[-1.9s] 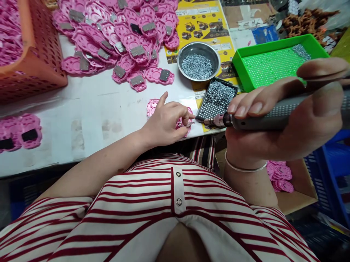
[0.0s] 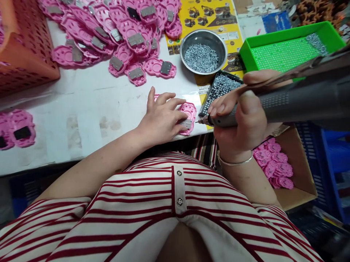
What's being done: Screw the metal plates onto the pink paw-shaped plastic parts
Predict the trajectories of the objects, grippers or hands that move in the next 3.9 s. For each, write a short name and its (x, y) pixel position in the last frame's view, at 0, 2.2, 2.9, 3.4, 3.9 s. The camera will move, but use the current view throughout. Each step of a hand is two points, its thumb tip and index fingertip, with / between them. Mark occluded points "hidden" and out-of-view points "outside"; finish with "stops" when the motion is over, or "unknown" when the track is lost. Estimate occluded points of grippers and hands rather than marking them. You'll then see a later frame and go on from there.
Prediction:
grey electric screwdriver: (279, 104) (267, 85) (342, 111) (324, 103) (315, 119)
right hand: (237, 97)/(244, 76) (217, 98)/(215, 75) (307, 99)/(312, 81) (287, 92)/(289, 81) (340, 88)/(331, 84)

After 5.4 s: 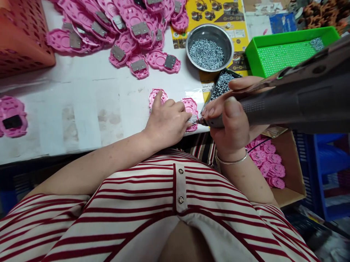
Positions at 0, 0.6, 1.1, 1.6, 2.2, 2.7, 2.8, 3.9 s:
grey electric screwdriver: hidden (293, 124) (296, 125) (291, 121) (296, 129) (295, 129) (295, 129) (280, 112)
left hand: (189, 121)/(188, 120) (196, 125)/(195, 127) (198, 128)/(196, 128) (199, 128)/(199, 127) (197, 126)/(197, 129) (198, 127)/(197, 127) (199, 128)/(197, 128) (193, 128)/(191, 130)

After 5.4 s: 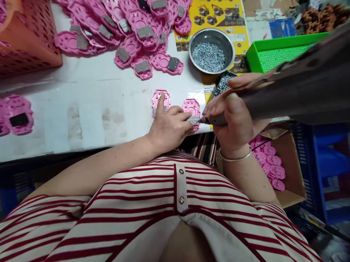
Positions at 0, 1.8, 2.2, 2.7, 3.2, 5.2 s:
grey electric screwdriver: (273, 98) hidden (265, 93) (331, 113) (336, 112) hidden
left hand: (193, 127)/(192, 129) (193, 129)/(194, 116) (192, 127)/(193, 116) (192, 129)/(191, 118) (192, 130)/(190, 120) (193, 127)/(193, 113)

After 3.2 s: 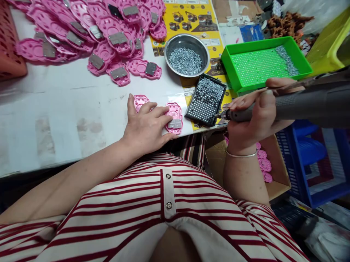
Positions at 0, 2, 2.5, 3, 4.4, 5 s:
grey electric screwdriver: (290, 106) hidden (223, 82) hidden (224, 75) (232, 92)
left hand: (176, 132)/(173, 122) (176, 128)/(176, 115) (177, 128)/(176, 114) (177, 129)/(176, 116) (168, 120)/(168, 113) (174, 116)/(176, 119)

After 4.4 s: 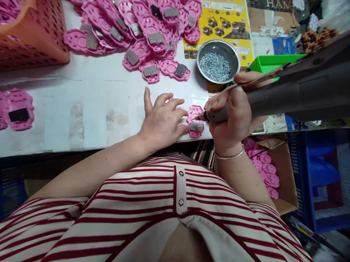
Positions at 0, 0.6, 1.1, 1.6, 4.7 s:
grey electric screwdriver: (276, 97) (283, 114) (288, 116) (293, 118) (307, 152)
left hand: (188, 124)/(188, 117) (196, 121)/(197, 125) (202, 121)/(201, 122) (192, 124)/(193, 127) (200, 137)/(195, 139)
right hand: (231, 91)/(237, 80) (346, 91)/(331, 68) unknown

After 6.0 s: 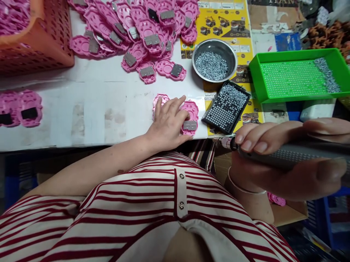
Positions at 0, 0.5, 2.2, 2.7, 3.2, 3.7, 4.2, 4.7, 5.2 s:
grey electric screwdriver: (298, 154) (315, 147) hidden (275, 127) (257, 100) (249, 95) (249, 99) (248, 100) (244, 91)
pink paw-shaped plastic part: (189, 119) (194, 107) (191, 113) (190, 119) stops
small grey metal plate: (190, 125) (194, 118) (194, 118) (190, 124) stops
left hand: (190, 134)/(187, 120) (193, 127)/(197, 102) (195, 129)/(190, 103) (192, 135)/(189, 116) (190, 132)/(191, 118) (190, 132)/(193, 119) (190, 128)/(193, 117) (192, 129)/(191, 121) (191, 132)/(192, 118)

